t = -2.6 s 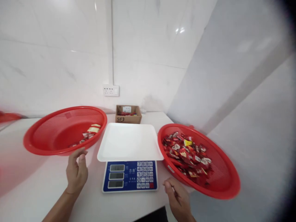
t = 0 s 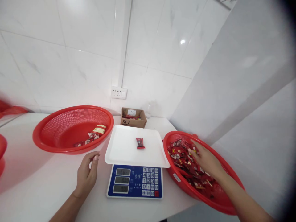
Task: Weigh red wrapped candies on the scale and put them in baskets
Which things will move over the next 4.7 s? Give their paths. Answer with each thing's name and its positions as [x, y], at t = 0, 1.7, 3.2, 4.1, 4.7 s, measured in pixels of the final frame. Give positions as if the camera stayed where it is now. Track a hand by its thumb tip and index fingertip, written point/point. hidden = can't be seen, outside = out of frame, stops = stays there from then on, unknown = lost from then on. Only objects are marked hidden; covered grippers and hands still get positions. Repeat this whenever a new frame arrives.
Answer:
red and white patterned candy packet: hidden hidden [131, 153] [138, 155] [146, 163]
left hand: [97, 157]/[99, 153] [97, 154]/[98, 152] [126, 143]/[130, 148] [141, 155]/[141, 145] [141, 170]/[146, 153]

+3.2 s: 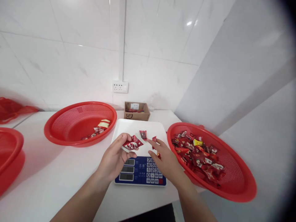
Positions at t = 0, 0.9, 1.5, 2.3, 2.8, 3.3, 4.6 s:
red and white patterned candy packet: [132, 144] [138, 143] [145, 150] [130, 142] hidden hidden [136, 142]
small red candy: [154, 139] hidden hidden [144, 144] [141, 147] [140, 147] [144, 149]
red and gold candy: [158, 154] hidden hidden [152, 146] hidden hidden [151, 142]
left hand: [127, 134]/[131, 139] [142, 145]/[143, 137] [142, 160]/[147, 143] [131, 145]/[135, 141] [127, 147]/[139, 146] [140, 151]/[141, 147] [136, 145]/[137, 136]
right hand: [151, 150]/[148, 140] [146, 151]/[144, 138] [149, 162]/[155, 144] [155, 148]/[150, 143] [145, 149]/[141, 142] [144, 147]/[141, 148] [189, 158]/[189, 156]

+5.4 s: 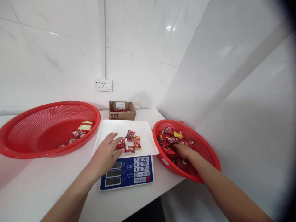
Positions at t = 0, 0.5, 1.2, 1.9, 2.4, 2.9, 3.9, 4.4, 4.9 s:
large red packet with yellow characters: hidden hidden [179, 145] [144, 154] [115, 136] [131, 141] stops
flat red candy with white label: hidden hidden hidden [163, 145] [139, 136] [148, 138] [157, 153] [165, 177] [160, 178]
left hand: [122, 148]/[123, 138] [122, 148]/[123, 139] [119, 149]/[124, 143] [137, 159]/[137, 142] [116, 140]/[117, 132] [121, 148]/[124, 136] [122, 149]/[122, 141] [107, 150]/[106, 143] [88, 207]/[88, 208]
right hand: [173, 150]/[172, 147] [176, 146]/[175, 143] [181, 138]/[179, 136] [155, 147]/[155, 142] [136, 136]/[133, 134] [140, 139]/[141, 133] [151, 152]/[149, 147] [160, 174]/[158, 170] [158, 176]/[155, 170]

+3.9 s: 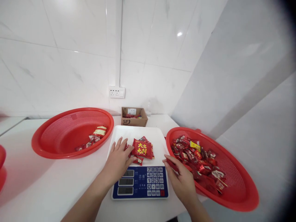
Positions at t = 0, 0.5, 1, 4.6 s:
flat red candy with white label: [172, 165] [181, 193] [176, 194] hidden
left hand: [134, 157]/[134, 148] [121, 157]/[120, 149] [101, 214]/[101, 215] [89, 166]/[97, 152]
right hand: [166, 163]/[163, 157] [176, 189]/[173, 183] [173, 190]/[169, 183] unknown

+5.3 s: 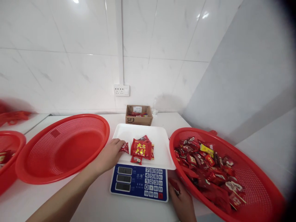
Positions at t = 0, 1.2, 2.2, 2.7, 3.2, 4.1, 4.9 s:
small red and black candy: [145, 139] [145, 139] [145, 139] [144, 140] [124, 136] [102, 141] [102, 141]
red and white patterned candy packet: [124, 147] [76, 151] stops
small red candy: [136, 160] [136, 160] [119, 143] hidden hidden hidden hidden
red and gold candy: [152, 152] [152, 152] [152, 152] [152, 152] [152, 152] [150, 148] [98, 139]
large red packet with yellow characters: [141, 149] [124, 140] [90, 154] stops
left hand: [122, 149]/[126, 144] [119, 141]/[121, 136] [116, 148]/[121, 147] [138, 147]/[140, 140] [122, 139]/[123, 136] [148, 151]/[149, 153] [102, 141]/[102, 138]

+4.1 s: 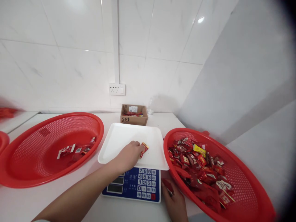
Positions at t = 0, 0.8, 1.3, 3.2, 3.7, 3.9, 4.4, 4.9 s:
red and gold candy: [144, 149] [90, 139] [77, 149] stops
flat red candy with white label: [168, 187] [169, 187] [160, 206] [130, 137] stops
left hand: [142, 151]/[143, 154] [94, 141]/[94, 138] [152, 214]/[156, 197] outside outside outside outside [131, 157]/[130, 168]
right hand: [163, 183]/[160, 181] [162, 183]/[161, 182] [156, 205]/[161, 189] [184, 161]/[184, 159] [176, 157]/[176, 153] [179, 152]/[179, 150] [178, 159]/[178, 154] [177, 154]/[177, 152]

